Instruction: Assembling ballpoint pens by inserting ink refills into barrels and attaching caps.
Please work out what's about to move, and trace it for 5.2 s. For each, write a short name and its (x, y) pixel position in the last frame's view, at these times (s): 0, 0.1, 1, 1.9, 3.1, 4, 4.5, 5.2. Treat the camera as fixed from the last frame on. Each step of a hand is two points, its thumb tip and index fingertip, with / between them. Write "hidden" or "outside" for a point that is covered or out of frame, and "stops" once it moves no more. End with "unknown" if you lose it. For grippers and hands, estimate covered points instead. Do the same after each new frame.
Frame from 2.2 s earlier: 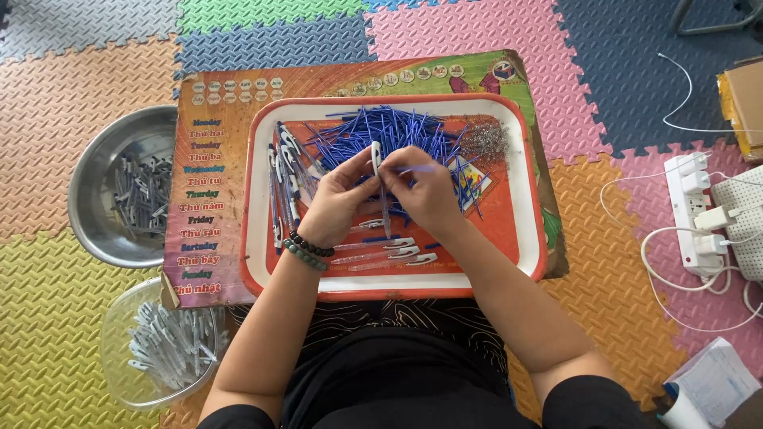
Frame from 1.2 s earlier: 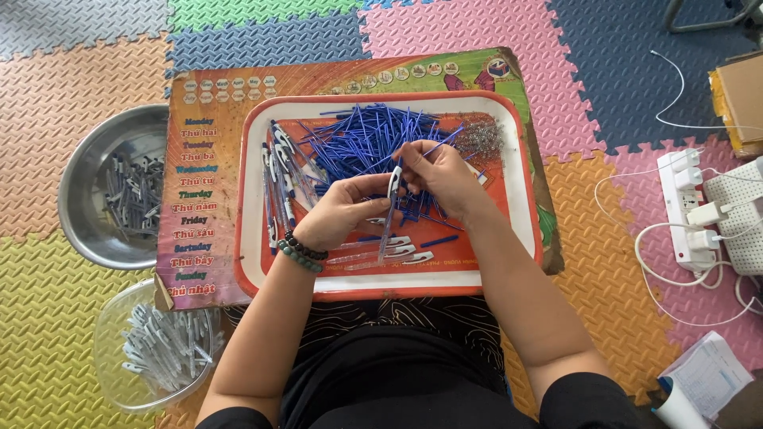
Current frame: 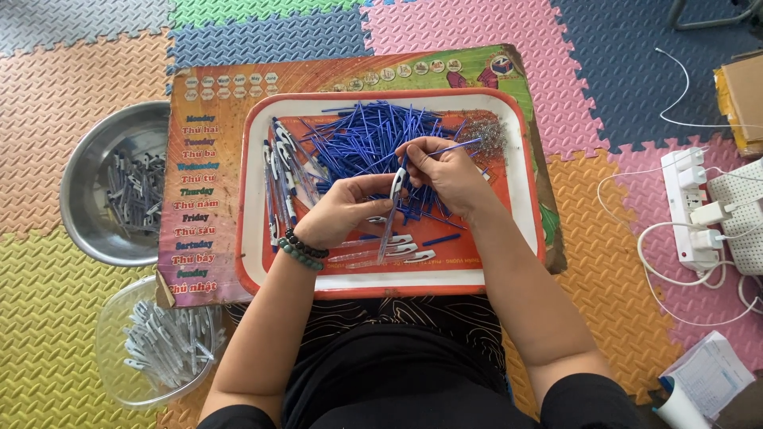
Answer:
clear pen with white clip: (391, 213) (390, 213) (367, 198) (362, 215) (347, 225) stops
thin blue ink refill: (446, 149) (446, 149) (439, 147) (421, 156) (527, 101) (469, 141) (462, 126) (451, 104)
left hand: (389, 206)/(396, 176) (389, 205)/(397, 175) (370, 178)/(381, 161) (371, 189)/(385, 173) (260, 181)/(257, 174) (369, 235)/(373, 236) (269, 156)/(268, 150) (299, 164)/(284, 166)
right hand: (410, 144)/(402, 150) (408, 146)/(401, 153) (400, 145)/(408, 136) (402, 156)/(397, 146) (515, 111)/(522, 113) (456, 157)/(450, 152) (449, 219)/(447, 209) (438, 103)/(424, 121)

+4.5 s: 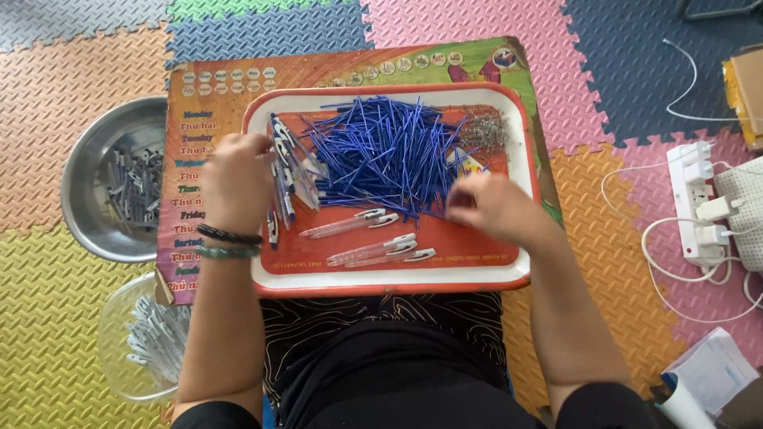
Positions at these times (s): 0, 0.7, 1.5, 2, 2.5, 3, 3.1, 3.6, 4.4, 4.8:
clear pen with white clip: hidden hidden hidden (350, 152) (375, 167) (375, 166) (375, 166) (375, 166) (387, 187) (391, 195)
thin blue ink refill: (466, 120) (455, 97) (454, 101) (440, 118) (421, 134) (416, 141) (415, 141) (410, 149) (418, 123) (421, 128)
left hand: (270, 150)/(268, 144) (300, 158)/(285, 160) (297, 127)/(278, 127) (356, 125)/(352, 108) (376, 173)/(364, 125) (376, 169)/(361, 122) (376, 169)/(361, 122) (377, 169)/(360, 124) (390, 184)/(390, 144) (390, 193)/(396, 156)
right hand: (452, 214)/(450, 205) (442, 96)/(427, 114) (428, 115)/(427, 114) (402, 128)/(409, 124) (382, 147)/(391, 140) (378, 153)/(386, 146) (377, 153)/(386, 147) (376, 153)/(382, 149) (406, 119)/(403, 132) (408, 126)/(402, 139)

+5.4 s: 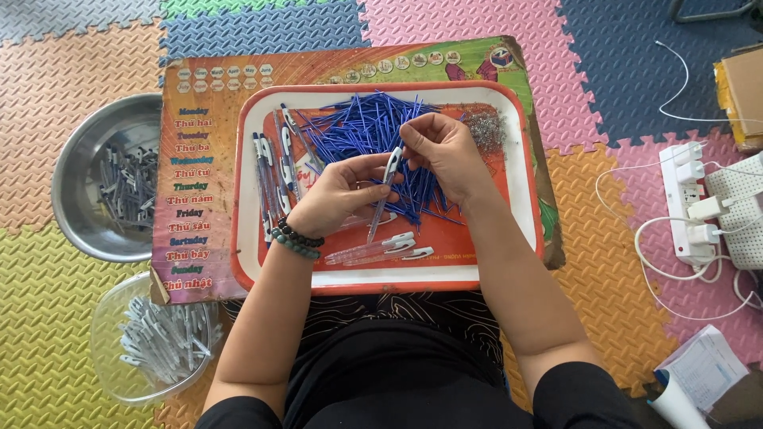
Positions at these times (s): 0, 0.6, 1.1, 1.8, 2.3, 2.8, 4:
clear pen with white clip: (384, 194) (381, 197) (365, 192) (334, 183) (372, 228) (377, 243) (377, 243)
thin blue ink refill: (417, 125) (418, 119) (409, 129) (405, 127) (416, 121) (510, 93) (505, 87)
left hand: (383, 192)/(390, 155) (380, 196)/(391, 160) (372, 170)/(376, 147) (350, 156)/(363, 146) (383, 217)/(393, 187) (380, 199)/(387, 176) (305, 141)/(295, 143)
right hand: (407, 127)/(405, 127) (425, 110)/(416, 97) (403, 131)/(387, 132) (405, 130)/(415, 106) (428, 117)/(427, 114) (500, 95)/(507, 91) (502, 80)/(497, 74)

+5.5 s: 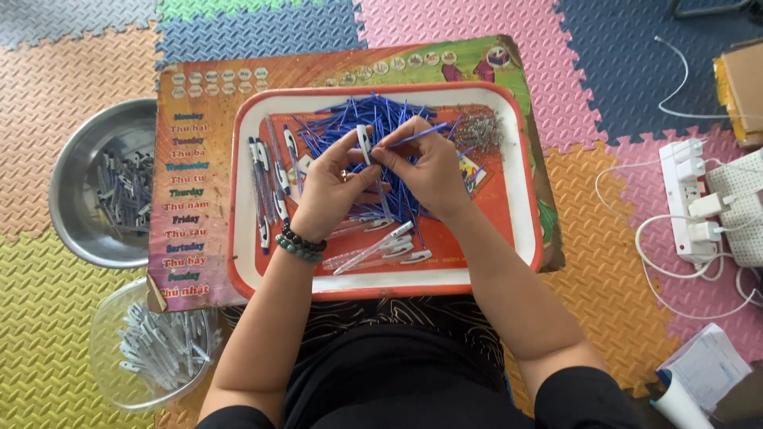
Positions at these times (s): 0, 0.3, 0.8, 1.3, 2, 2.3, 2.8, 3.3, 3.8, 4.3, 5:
clear pen with white clip: (373, 170) (373, 170) (374, 175) (380, 191) (384, 197) (385, 197) (387, 196) (385, 193) (372, 193) (363, 191) (344, 167)
thin blue ink refill: (415, 137) (410, 141) (433, 120) (418, 126) (428, 121) (436, 121) (437, 122) (439, 127) (415, 131) (407, 142) (410, 121)
left hand: (374, 168)/(363, 125) (373, 166)/(360, 124) (375, 170)/(368, 132) (384, 183)/(380, 146) (388, 198)/(390, 164) (389, 198)/(393, 166) (390, 198)/(395, 164) (389, 201)/(394, 166) (377, 184)/(375, 145) (364, 169)/(374, 150) (351, 143)/(364, 140)
right hand: (374, 154)/(386, 148) (373, 151)/(382, 148) (399, 140)/(408, 118) (401, 143)/(395, 144) (398, 135)/(401, 148) (404, 137)/(397, 140) (402, 130)/(400, 139) (402, 138)/(408, 146) (392, 147)/(405, 125) (390, 131)/(372, 136) (408, 123)/(410, 107)

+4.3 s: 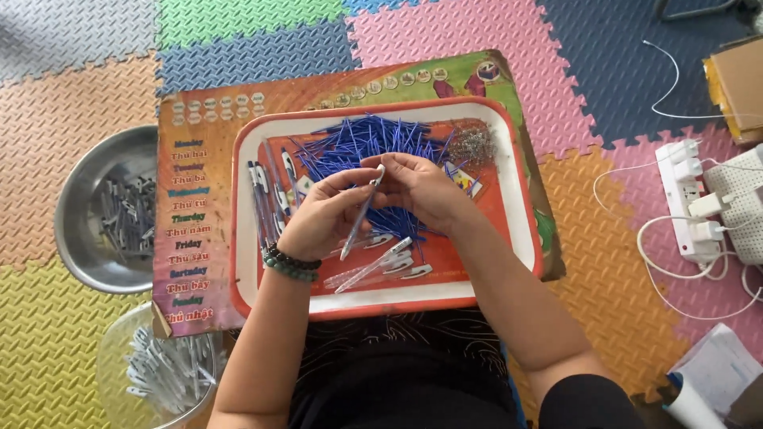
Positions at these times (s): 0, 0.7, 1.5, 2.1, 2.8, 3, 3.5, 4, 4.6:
clear pen with white clip: (361, 214) (342, 193) (349, 213) (352, 246) (354, 247) (354, 247) (354, 247) (354, 247) hidden
clear pen with white clip: (292, 181) (292, 181) (292, 181) (292, 181) (292, 167) (335, 153) (369, 183) (372, 183) (375, 186)
thin blue ink refill: (403, 163) (405, 142) (438, 125) (500, 102) (489, 105) (461, 116) (407, 152) (417, 147) (413, 154)
left hand: (362, 191)/(371, 172) (348, 167)/(361, 163) (358, 187)/(367, 164) (359, 239)/(355, 229) (292, 168)/(283, 169) (328, 151)/(327, 138) (360, 171)/(363, 151) (365, 179)/(365, 149) (370, 180)/(364, 149)
right hand: (386, 154)/(368, 159) (403, 144)/(405, 128) (432, 127)/(426, 128) (481, 112)/(489, 119) (459, 119)/(460, 119) (429, 133)/(435, 133) (376, 172)/(379, 165) (382, 163)/(389, 156) (374, 168)/(384, 161)

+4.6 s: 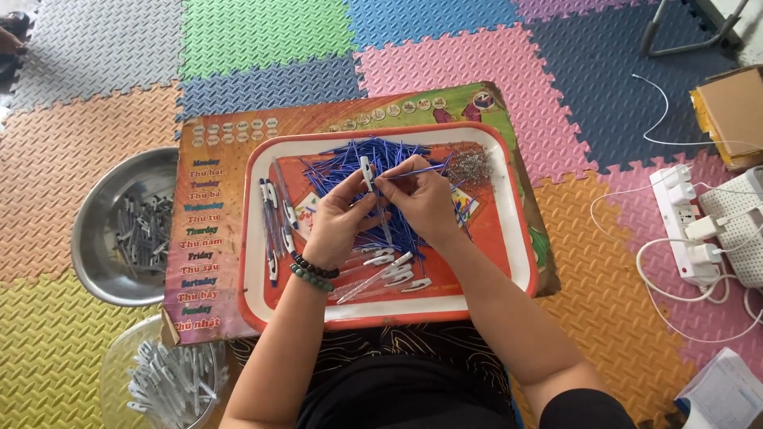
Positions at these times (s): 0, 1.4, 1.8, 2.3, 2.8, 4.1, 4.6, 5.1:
clear pen with white clip: (377, 200) (385, 223) (378, 227) (354, 198) (328, 205) (371, 256) stops
thin blue ink refill: (412, 172) (422, 168) (422, 162) (403, 182) (393, 169) (497, 130) (502, 119) (477, 122)
left hand: (373, 196)/(367, 168) (384, 217)/(393, 192) (378, 220)/(384, 177) (356, 192)/(373, 181) (339, 185)/(353, 178) (384, 258)/(384, 244) (279, 184)/(275, 178) (299, 212)/(287, 209)
right hand: (377, 185)/(386, 178) (416, 154)/(408, 163) (403, 164)/(404, 161) (387, 176)/(374, 179) (394, 168)/(382, 162) (492, 128)/(487, 137) (497, 120)/(488, 128) (468, 125)/(462, 136)

